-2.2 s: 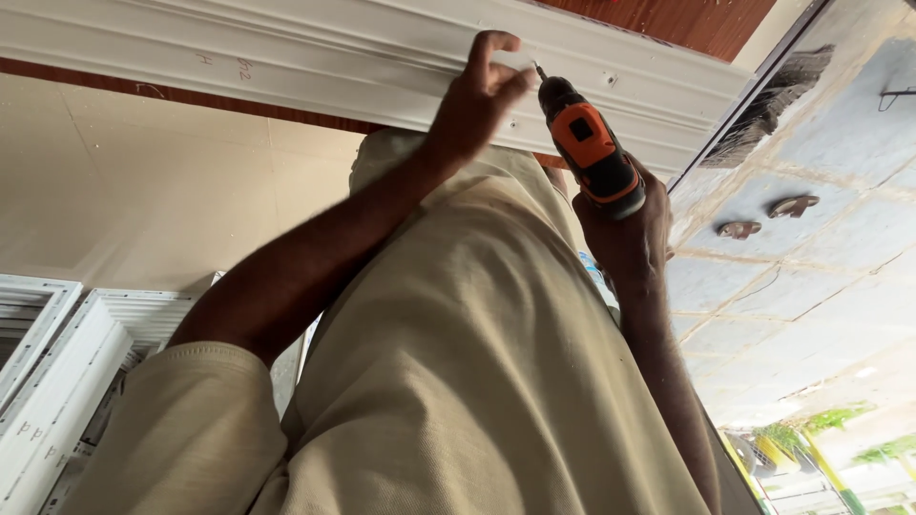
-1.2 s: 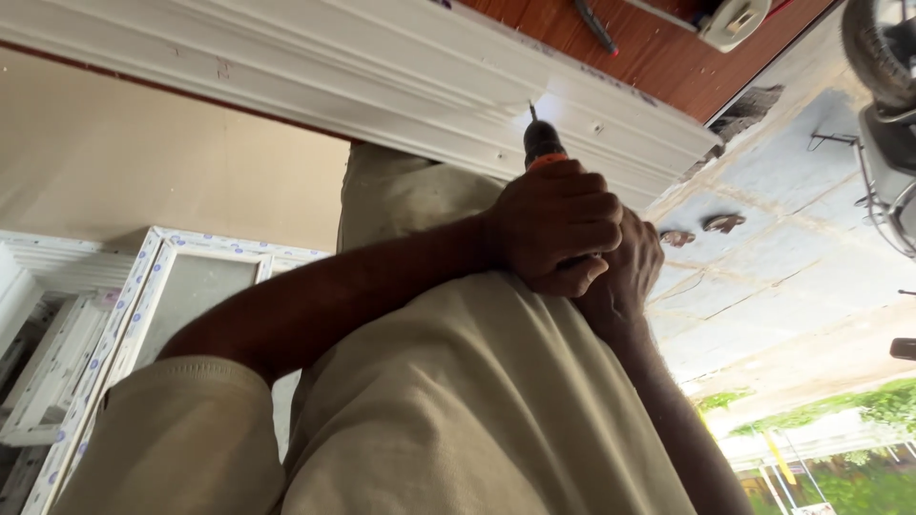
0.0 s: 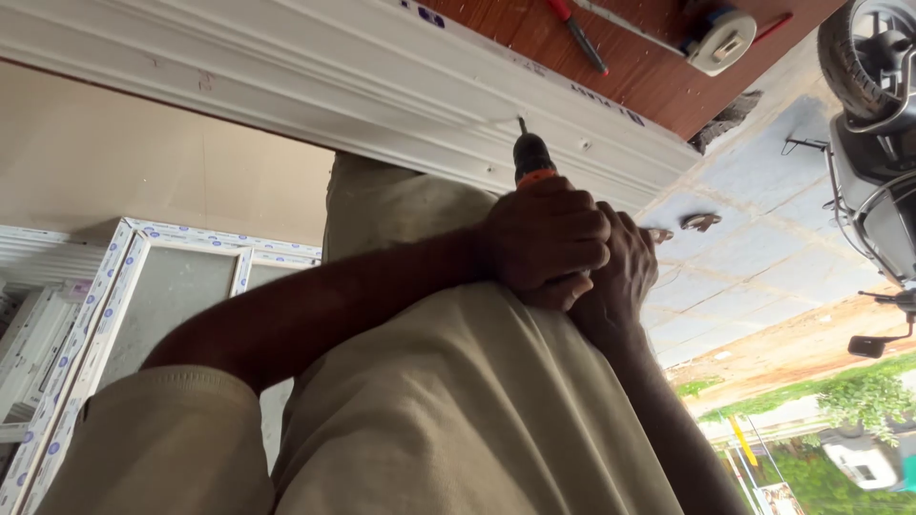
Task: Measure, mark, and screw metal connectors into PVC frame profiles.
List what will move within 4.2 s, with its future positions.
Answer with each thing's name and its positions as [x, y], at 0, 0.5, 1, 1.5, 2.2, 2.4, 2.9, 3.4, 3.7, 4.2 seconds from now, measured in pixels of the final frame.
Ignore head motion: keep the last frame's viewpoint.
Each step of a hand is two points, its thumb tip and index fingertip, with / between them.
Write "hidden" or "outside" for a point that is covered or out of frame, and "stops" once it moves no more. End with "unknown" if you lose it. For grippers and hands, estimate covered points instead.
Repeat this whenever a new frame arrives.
orange and black cordless drill: [538, 176] [538, 173] [532, 183] [567, 427] [670, 514] [665, 512] [626, 457] outside outside outside
long white PVC profile: [196, 79] [196, 79] [196, 79] [196, 79] [196, 79] [196, 79] [196, 79] [163, 22] [208, 46] [271, 97]
left hand: [587, 281]/[591, 260] [579, 286]/[595, 257] [588, 292]/[599, 265] [615, 306]/[614, 286] [449, 294]/[447, 279] [478, 340]/[478, 323] [396, 234]/[389, 209] [148, 56]/[139, 55] [105, 37]/[109, 39] [169, 68]/[181, 65]
right hand: [561, 236]/[579, 211] [554, 229]/[579, 214] [576, 222]/[590, 213] [582, 258]/[600, 238] [619, 345]/[646, 316] [611, 341]/[651, 311] [607, 202]/[656, 157] outside [468, 36]/outside [395, 219]/[395, 174]

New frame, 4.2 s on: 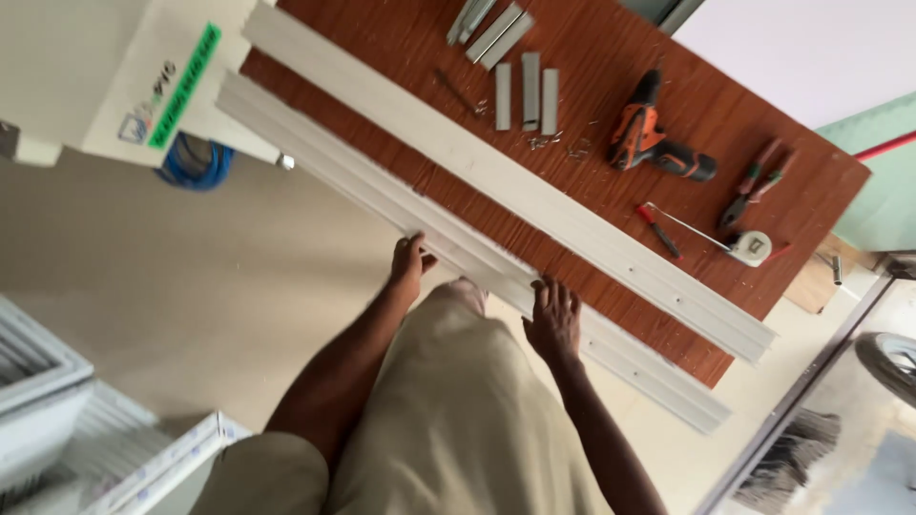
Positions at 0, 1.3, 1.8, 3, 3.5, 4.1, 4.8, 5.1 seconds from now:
long white PVC profile: [465, 252] [530, 277] [532, 254] [524, 203] stops
long white PVC profile: [494, 173] [494, 173] [494, 173] [526, 107] outside [759, 97] [591, 171] [580, 173]
left hand: [421, 232]/[419, 237] [465, 258]/[488, 224] [465, 219]/[487, 188] [393, 156]/[381, 132] [540, 135]/[541, 110] [624, 120]/[630, 32] [483, 144]/[484, 114] [486, 144]/[485, 118]
right hand: [524, 319]/[536, 282] [591, 291]/[573, 284] [582, 268]/[551, 270] [561, 184]/[583, 127] [713, 44]/outside outside [625, 240]/[616, 242] [650, 271]/[704, 254]

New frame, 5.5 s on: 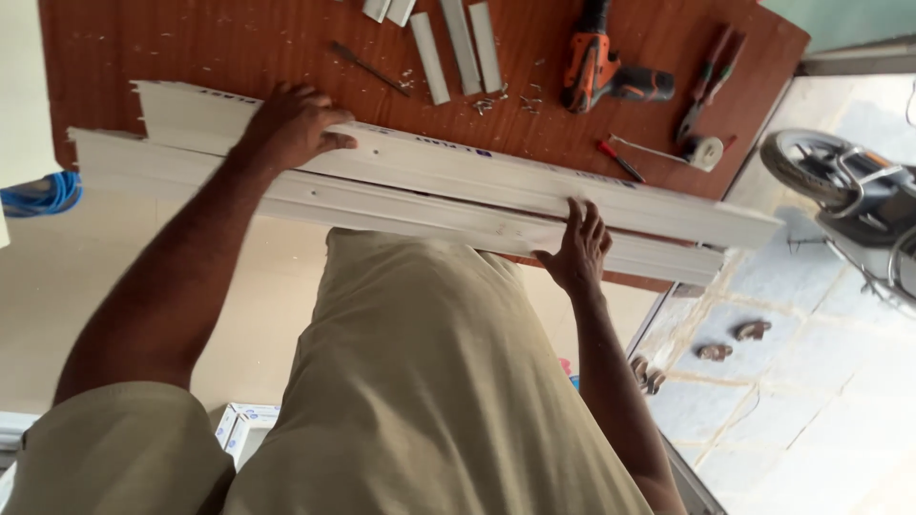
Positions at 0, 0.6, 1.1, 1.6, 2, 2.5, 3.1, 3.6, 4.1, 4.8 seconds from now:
long white PVC profile: [408, 212] [447, 221] [414, 192] [415, 207] stops
long white PVC profile: [458, 167] [459, 164] [427, 143] [434, 135] [436, 131] [442, 132] [423, 164] stops
short metal channel connector: [401, 10] [401, 10] [401, 10] [401, 10] [401, 10] [401, 10] [401, 10] outside [481, 5] [574, 305]
short metal channel connector: [378, 7] [378, 7] [378, 7] [378, 7] [378, 7] [378, 7] [378, 7] outside outside [570, 305]
left hand: [352, 153]/[345, 118] [395, 218]/[381, 132] [359, 205]/[345, 112] [367, 142]/[346, 96] [362, 136]/[341, 89] [352, 136]/[330, 89] [407, 65]/[395, 22] outside [443, 10]/outside [546, 279]/[537, 263]
right hand: [534, 256]/[573, 199] [517, 218]/[539, 168] [481, 217]/[489, 156] [540, 150]/[554, 114] [535, 142]/[543, 116] [532, 151]/[535, 119] [574, 212]/[590, 186] [581, 313]/[597, 300] [588, 311]/[598, 301] [581, 265]/[586, 238]

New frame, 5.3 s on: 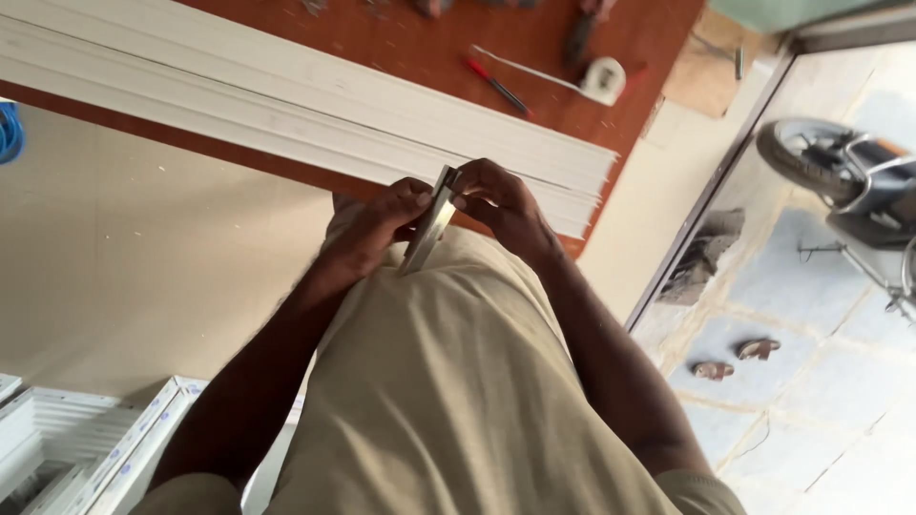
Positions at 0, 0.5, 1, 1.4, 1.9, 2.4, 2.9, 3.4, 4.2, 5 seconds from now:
short metal channel connector: [432, 222] [527, 273] [620, 186] [609, 178] [610, 178] [609, 182] [609, 183] [605, 186] [592, 198] [602, 193]
short metal channel connector: [422, 219] [471, 282] [431, 183] [428, 174] [428, 175] [429, 174] [437, 171] [469, 139] [465, 147] [471, 146]
left hand: [423, 194]/[434, 203] [527, 250]/[535, 243] [467, 201]/[455, 165] [454, 194]/[447, 154] [456, 196]/[448, 158] [457, 195]/[449, 159] [461, 192]/[454, 149] [472, 173]/[491, 117] [475, 178]/[494, 127] [480, 178]/[500, 126]
right hand: [457, 202]/[457, 185] [573, 253]/[569, 252] [653, 199]/[651, 199] [637, 193]/[634, 191] [637, 190]/[638, 189] [636, 195]/[638, 194] [637, 196]/[638, 196] [636, 198]/[636, 199] [619, 209]/[623, 209] [629, 206]/[637, 207]

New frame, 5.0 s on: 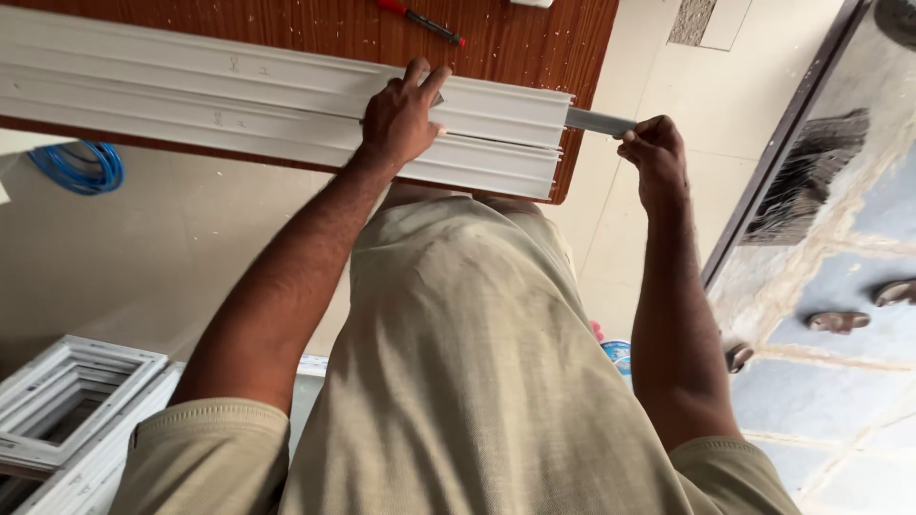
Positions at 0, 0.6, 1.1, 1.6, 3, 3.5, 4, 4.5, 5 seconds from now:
short metal channel connector: [600, 123] [570, 120] hidden hidden hidden hidden hidden hidden hidden
short metal channel connector: [437, 99] [438, 100] [434, 99] [455, 113] [578, 166] [578, 165] hidden hidden hidden
white tape measure: [531, 3] [531, 3] [531, 3] [531, 3] [531, 3] [531, 3] [531, 3] [531, 3] [510, 11]
left hand: [439, 133]/[444, 69] [439, 135]/[443, 71] [438, 133]/[440, 69] [471, 152]/[453, 61] [434, 173]/[430, 96] [434, 172]/[431, 95] [435, 172]/[431, 95] [439, 171]/[433, 96] [428, 156]/[440, 117]
right hand: [627, 133]/[638, 132] [586, 144]/[582, 121] [559, 141]/[553, 125] [556, 145]/[563, 110] [610, 169]/[601, 172] [606, 167]/[598, 172] [556, 175]/[552, 159] [572, 134]/[581, 114] [539, 39]/outside

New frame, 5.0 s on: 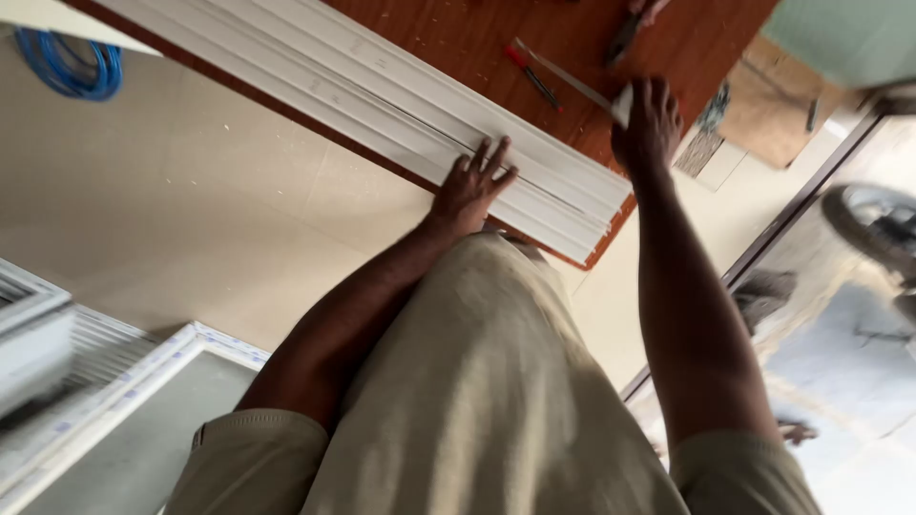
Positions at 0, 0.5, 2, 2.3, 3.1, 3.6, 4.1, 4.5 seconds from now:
white tape measure: [625, 104] [577, 185] [577, 194] [574, 197] [565, 184] [527, 170] [486, 151] [488, 151]
left hand: [490, 191]/[518, 162] [539, 173]/[543, 161] [398, 189]/[384, 134] [387, 186]/[384, 136] stops
right hand: [618, 127]/[634, 77] [569, 182]/[591, 159] [566, 180]/[574, 179] [564, 180]/[569, 179] [554, 170]/[548, 168] [515, 155]/[511, 158] [467, 137]/[488, 103] [465, 132]/[488, 99]

